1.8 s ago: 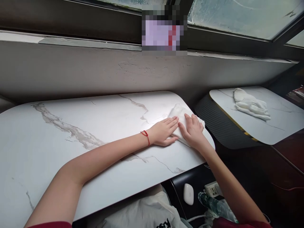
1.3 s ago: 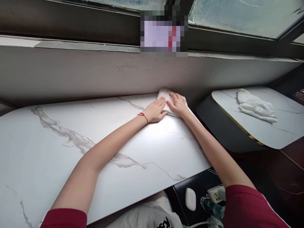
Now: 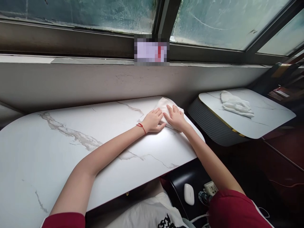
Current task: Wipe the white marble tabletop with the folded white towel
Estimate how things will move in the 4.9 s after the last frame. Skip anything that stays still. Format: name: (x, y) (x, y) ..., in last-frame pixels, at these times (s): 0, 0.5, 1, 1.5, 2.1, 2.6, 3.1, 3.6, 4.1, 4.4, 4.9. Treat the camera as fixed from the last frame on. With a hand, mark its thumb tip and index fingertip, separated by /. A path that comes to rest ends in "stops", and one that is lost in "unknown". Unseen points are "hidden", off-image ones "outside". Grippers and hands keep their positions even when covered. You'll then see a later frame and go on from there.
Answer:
folded white towel: (166, 114) (181, 139) (174, 151) (163, 137) (150, 114) (144, 107) (142, 108) (135, 135) (126, 167) (124, 168) (121, 156)
left hand: (166, 124)/(163, 116) (186, 149)/(179, 141) (182, 164)/(176, 151) (177, 159)/(168, 134) (158, 130)/(150, 110) (147, 119)/(140, 103) (147, 119)/(140, 104) (135, 138)/(133, 130) (118, 164)/(124, 152) (111, 152)/(118, 138) (108, 142)/(115, 132)
right hand: (164, 113)/(167, 106) (183, 144)/(184, 130) (181, 156)/(178, 140) (166, 143)/(162, 128) (149, 118)/(150, 107) (140, 109)/(143, 100) (140, 109)/(142, 101) (132, 126)/(137, 127) (117, 161)/(125, 156) (115, 171)/(111, 160) (115, 170)/(105, 149)

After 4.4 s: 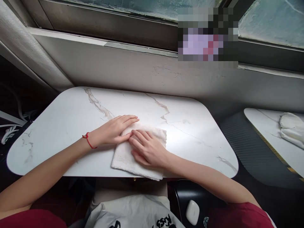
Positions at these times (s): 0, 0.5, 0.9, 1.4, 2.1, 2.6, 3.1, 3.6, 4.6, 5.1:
folded white towel: (140, 153) (139, 141) (139, 114) (130, 102) (120, 101) (118, 107) (102, 129) (88, 146) (54, 139) (77, 109)
left hand: (132, 134)/(141, 125) (130, 125)/(138, 118) (132, 123)/(130, 105) (118, 108)/(118, 99) (111, 108)/(109, 99) (105, 115)/(104, 107) (88, 146)/(82, 131) (72, 162)/(67, 142) (48, 137)/(46, 122) (69, 107)/(70, 97)
right hand: (132, 152)/(130, 141) (131, 152)/(127, 130) (131, 121)/(127, 107) (121, 104)/(118, 96) (112, 105)/(109, 96) (107, 113)/(104, 103) (88, 139)/(84, 125) (80, 163)/(68, 147) (46, 145)/(46, 135) (67, 112)/(66, 104)

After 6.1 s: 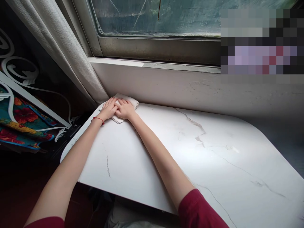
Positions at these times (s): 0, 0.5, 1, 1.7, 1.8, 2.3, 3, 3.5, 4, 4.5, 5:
folded white towel: (120, 108) (126, 109) (135, 116) (127, 165) (127, 164) (139, 135) (159, 114) (160, 114) (156, 122) (170, 146) (192, 185)
left hand: (115, 105)/(116, 98) (123, 109)/(122, 102) (131, 118)/(129, 108) (119, 173)/(120, 150) (120, 173)/(120, 150) (132, 138)/(129, 124) (157, 114)/(154, 105) (159, 114)/(157, 109) (156, 119)/(153, 115) (173, 141)/(169, 133) (195, 187)/(199, 153)
right hand: (115, 109)/(113, 103) (121, 113)/(119, 105) (129, 121)/(127, 112) (118, 181)/(115, 159) (118, 181)/(115, 159) (133, 145)/(129, 132) (157, 118)/(152, 108) (156, 118)/(153, 109) (154, 125)/(150, 116) (171, 149)/(164, 142) (196, 196)/(180, 178)

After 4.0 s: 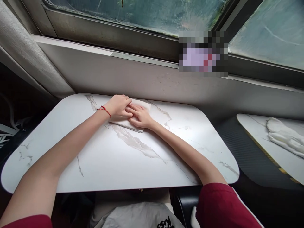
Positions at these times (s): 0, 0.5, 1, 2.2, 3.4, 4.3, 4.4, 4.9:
folded white towel: (131, 115) (145, 135) (163, 163) (173, 121) (170, 112) (198, 157) (202, 160) (202, 145)
left hand: (131, 113)/(128, 109) (147, 130)/(143, 124) (165, 164)/(167, 136) (176, 117)/(169, 105) (173, 106)/(167, 102) (205, 158)/(197, 136) (208, 162)/(201, 139) (208, 146)/(202, 128)
right hand: (130, 119)/(125, 110) (145, 138)/(139, 132) (166, 171)/(153, 159) (177, 112)/(176, 107) (175, 104)/(174, 99) (209, 146)/(206, 137) (214, 151)/(210, 141) (212, 137)/(209, 129)

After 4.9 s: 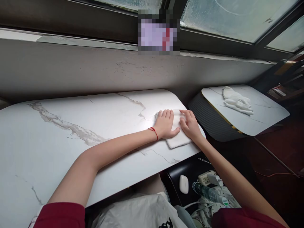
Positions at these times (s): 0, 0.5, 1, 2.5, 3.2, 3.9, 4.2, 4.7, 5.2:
folded white towel: (175, 128) (166, 108) (165, 101) (184, 131) (171, 136) (146, 107) (141, 102) (140, 101) (141, 103)
left hand: (179, 128)/(173, 112) (168, 105)/(164, 96) (166, 98)/(161, 91) (187, 129)/(178, 113) (175, 135)/(167, 117) (148, 105)/(147, 99) (141, 99)/(141, 97) (138, 98)/(137, 94) (139, 103)/(136, 93)
right hand: (181, 119)/(178, 112) (172, 101)/(170, 96) (169, 93)/(166, 89) (190, 121)/(185, 113) (178, 125)/(174, 117) (153, 99)/(152, 94) (147, 95)/(147, 90) (145, 93)/(145, 89) (147, 98)/(147, 94)

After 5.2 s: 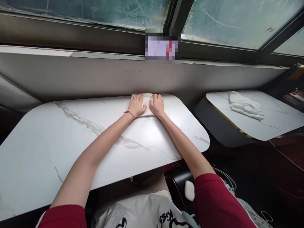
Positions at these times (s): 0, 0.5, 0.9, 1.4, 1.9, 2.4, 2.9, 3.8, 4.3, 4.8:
folded white towel: (146, 105) (158, 125) (166, 142) (148, 131) (128, 109) (125, 107) (123, 107) (123, 155) (112, 150) (100, 124)
left hand: (144, 105)/(142, 96) (160, 122)/(155, 116) (169, 143)/(162, 126) (148, 133)/(144, 116) (127, 110)/(124, 99) (124, 108)/(121, 98) (122, 109)/(119, 99) (124, 158)/(115, 140) (116, 147)/(102, 134) (100, 124)/(88, 115)
right hand: (152, 101)/(152, 97) (166, 117)/(161, 111) (174, 135)/(172, 124) (153, 123)/(154, 112) (131, 103)/(133, 97) (128, 101)/(130, 96) (127, 101)/(128, 97) (127, 143)/(125, 130) (117, 137)/(115, 126) (103, 116)/(103, 109)

